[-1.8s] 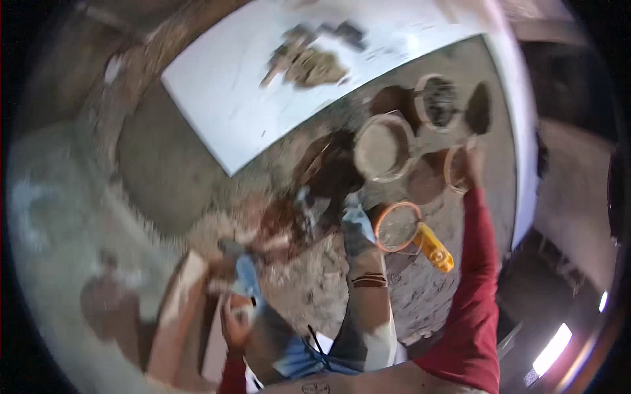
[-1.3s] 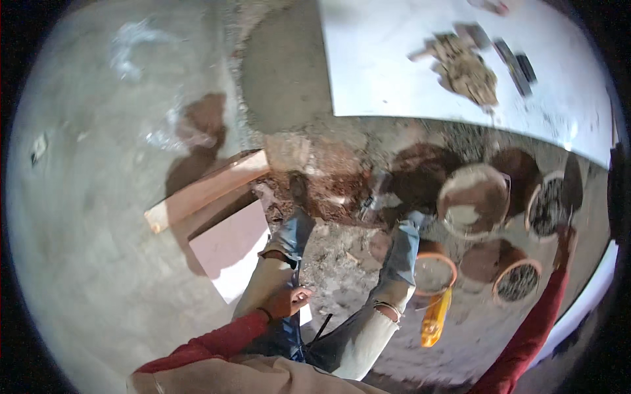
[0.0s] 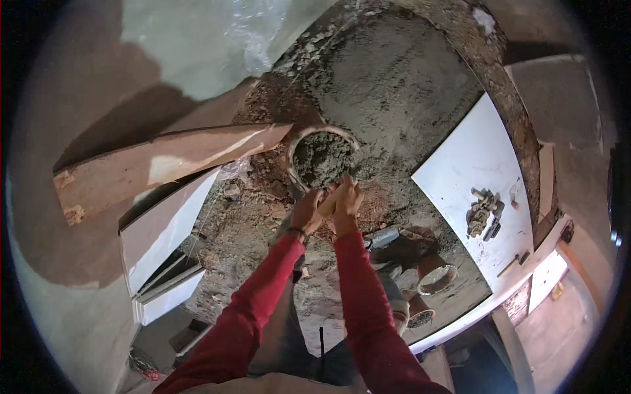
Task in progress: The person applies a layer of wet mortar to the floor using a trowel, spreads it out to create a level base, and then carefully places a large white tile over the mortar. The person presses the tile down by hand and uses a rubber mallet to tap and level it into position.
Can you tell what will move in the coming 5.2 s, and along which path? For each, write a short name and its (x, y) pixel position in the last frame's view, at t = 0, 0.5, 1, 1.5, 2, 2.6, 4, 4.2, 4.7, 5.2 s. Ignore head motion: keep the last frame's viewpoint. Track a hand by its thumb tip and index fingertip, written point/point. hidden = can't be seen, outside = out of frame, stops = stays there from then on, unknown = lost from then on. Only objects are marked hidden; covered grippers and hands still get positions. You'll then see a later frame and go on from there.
wooden-handled steel trowel: (333, 197) (344, 164) (331, 168) (357, 153) (423, 6) (380, 119) (371, 120) (413, 42) (417, 20) (355, 148)
orange bucket of mortar: (322, 160) (325, 161) (334, 151) (321, 155) (317, 161) (330, 153) (324, 155) (323, 161) (325, 161) (338, 142)
left hand: (331, 205)/(325, 192) (285, 161)/(285, 163) (296, 148)/(298, 144) (282, 148)/(292, 140) (276, 151)/(287, 144) (292, 146)/(293, 139) (289, 152)/(292, 139) (284, 156)/(289, 148) (283, 151)/(289, 145) (300, 139)/(308, 135)
right hand: (350, 177)/(342, 178) (360, 193)/(362, 187) (344, 193)/(341, 183) (382, 167)/(380, 169) (433, 30)/(436, 22) (401, 135)/(405, 132) (398, 139)/(395, 136) (433, 65)/(427, 63) (416, 42)/(418, 36) (368, 153)/(373, 145)

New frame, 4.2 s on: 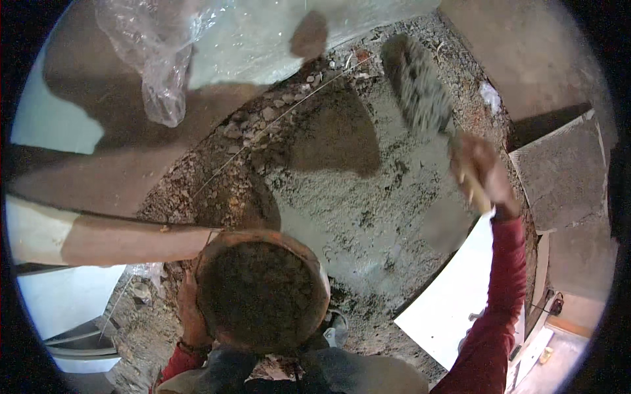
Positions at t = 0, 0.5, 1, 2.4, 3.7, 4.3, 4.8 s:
wooden-handled steel trowel: (434, 108) (432, 82) (311, 289) (364, 79) (284, 311) (285, 300) (298, 156)
left hand: (191, 282)/(204, 269) (189, 276)/(205, 265) (210, 269)/(226, 262) (188, 280)/(203, 261) (210, 264)/(213, 286) (196, 281)/(206, 279) (199, 282)/(211, 277)
right hand: (466, 148)/(452, 146) (427, 117)/(431, 109) (335, 301)/(345, 287) (376, 105)/(362, 114) (301, 340)/(315, 328) (334, 329)/(340, 321) (341, 176)/(333, 160)

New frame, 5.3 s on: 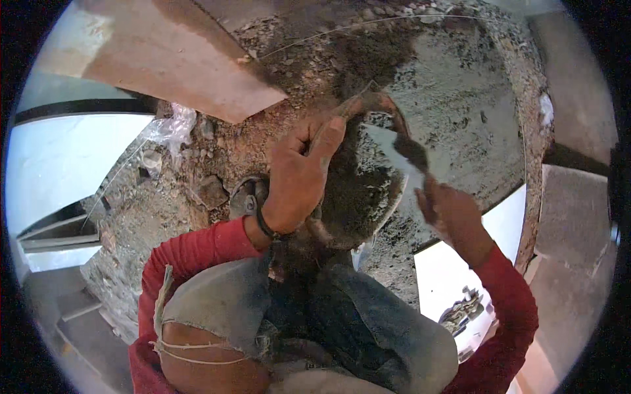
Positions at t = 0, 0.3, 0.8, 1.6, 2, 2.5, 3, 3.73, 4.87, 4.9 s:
wooden-handled steel trowel: (406, 154) (361, 196) (352, 193) (461, 67) (417, 57) (389, 81) (408, 61) (409, 61) (478, 66) (489, 67)
orange bucket of mortar: (357, 172) (351, 163) (344, 157) (335, 162) (335, 159) (331, 165) stops
left hand: (329, 123)/(331, 142) (316, 118)/(307, 146) (278, 113)/(296, 122) (258, 127)/(273, 130) (263, 122)/(276, 131) (258, 128)/(276, 125) (260, 127)/(278, 124) (258, 133)/(275, 125) (251, 129)/(273, 123) (251, 128)/(272, 121)
right hand: (423, 201)/(432, 187) (377, 229)/(385, 218) (382, 231)/(395, 227) (451, 100)/(462, 95) (423, 76)/(411, 82) (406, 109)/(413, 109) (420, 90)/(421, 89) (423, 86)/(430, 86) (475, 89)/(478, 88) (481, 86)/(483, 85)

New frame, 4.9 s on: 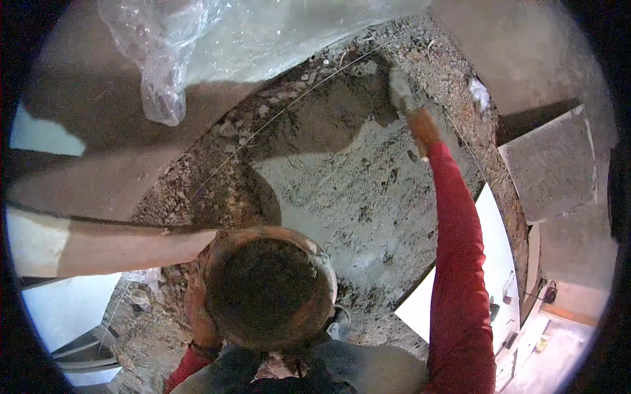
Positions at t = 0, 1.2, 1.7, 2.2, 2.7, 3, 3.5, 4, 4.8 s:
wooden-handled steel trowel: (402, 96) (421, 100) (371, 92) (382, 115) (338, 137) (298, 175) (311, 142) (350, 240) (306, 318)
orange bucket of mortar: (269, 288) (269, 290) (269, 288) (269, 289) (270, 288) (268, 290) (258, 293) (268, 295) (283, 289)
left hand: (195, 283)/(211, 268) (199, 285)/(206, 277) (198, 283)/(210, 275) (196, 285)/(211, 273) (195, 282)/(208, 272) (199, 287)/(215, 275) (189, 302)/(201, 285) (212, 289)/(226, 281) (221, 280)/(234, 269)
right hand: (402, 120)/(404, 117) (420, 111)/(426, 112) (382, 105)/(388, 109) (396, 131)/(401, 130) (357, 161)/(354, 156) (322, 186)/(327, 180) (325, 163)/(332, 159) (390, 279)/(394, 269) (339, 342)/(344, 327)

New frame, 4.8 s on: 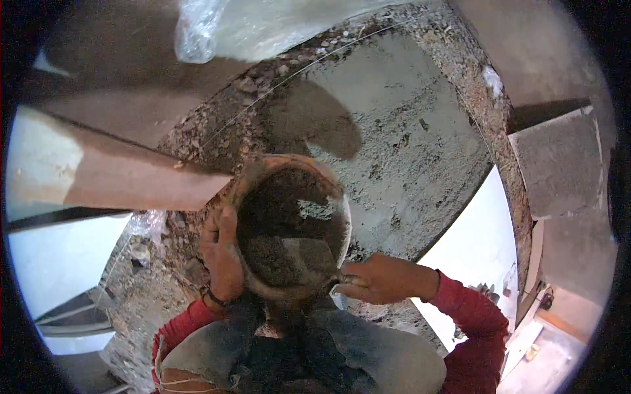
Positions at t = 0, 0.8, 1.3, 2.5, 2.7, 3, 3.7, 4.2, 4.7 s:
wooden-handled steel trowel: (311, 264) (412, 56) (364, 76) (328, 206) (295, 253) (298, 269) (317, 115) (390, 72) (370, 78)
orange bucket of mortar: (291, 227) (274, 233) (274, 231) (281, 232) (286, 235) (282, 231) (271, 234) (270, 235) (268, 239)
left hand: (228, 209)/(243, 204) (197, 226)/(210, 215) (199, 225)/(214, 217) (231, 216)/(243, 210) (236, 219)/(245, 214) (221, 218)/(233, 224) (203, 232)/(213, 225) (193, 233)/(209, 222) (193, 239)/(207, 230)
right hand: (344, 293)/(350, 279) (410, 90)/(417, 89) (372, 95)/(379, 95) (365, 243)/(365, 230) (336, 278)/(334, 263) (338, 298)/(338, 286) (340, 143)/(349, 134) (403, 84)/(410, 82) (380, 97)/(383, 93)

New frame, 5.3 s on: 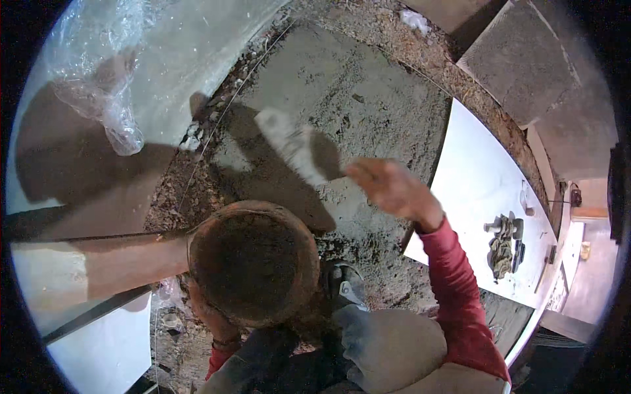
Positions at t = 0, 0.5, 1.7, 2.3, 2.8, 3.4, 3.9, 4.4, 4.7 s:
wooden-handled steel trowel: (311, 153) (331, 125) (365, 142) (438, 104) (429, 132) (365, 233) (282, 278) (329, 276) (407, 241)
orange bucket of mortar: (253, 263) (253, 262) (246, 264) (243, 271) (238, 273) (253, 261) (272, 265) (259, 254) (252, 256)
left hand: (190, 286)/(202, 268) (188, 282)/(199, 263) (188, 283)/(191, 268) (180, 296)/(182, 277) (179, 289)/(189, 276) (190, 276)/(194, 261) (228, 276)/(229, 253) (195, 272)/(192, 255) (185, 272)/(192, 255)
right hand: (357, 179)/(349, 167) (350, 145)/(355, 142) (384, 174)/(384, 164) (437, 122)/(439, 128) (437, 153)/(435, 156) (390, 276)/(395, 274) (315, 301)/(312, 287) (369, 322)/(369, 311) (397, 284)/(406, 276)

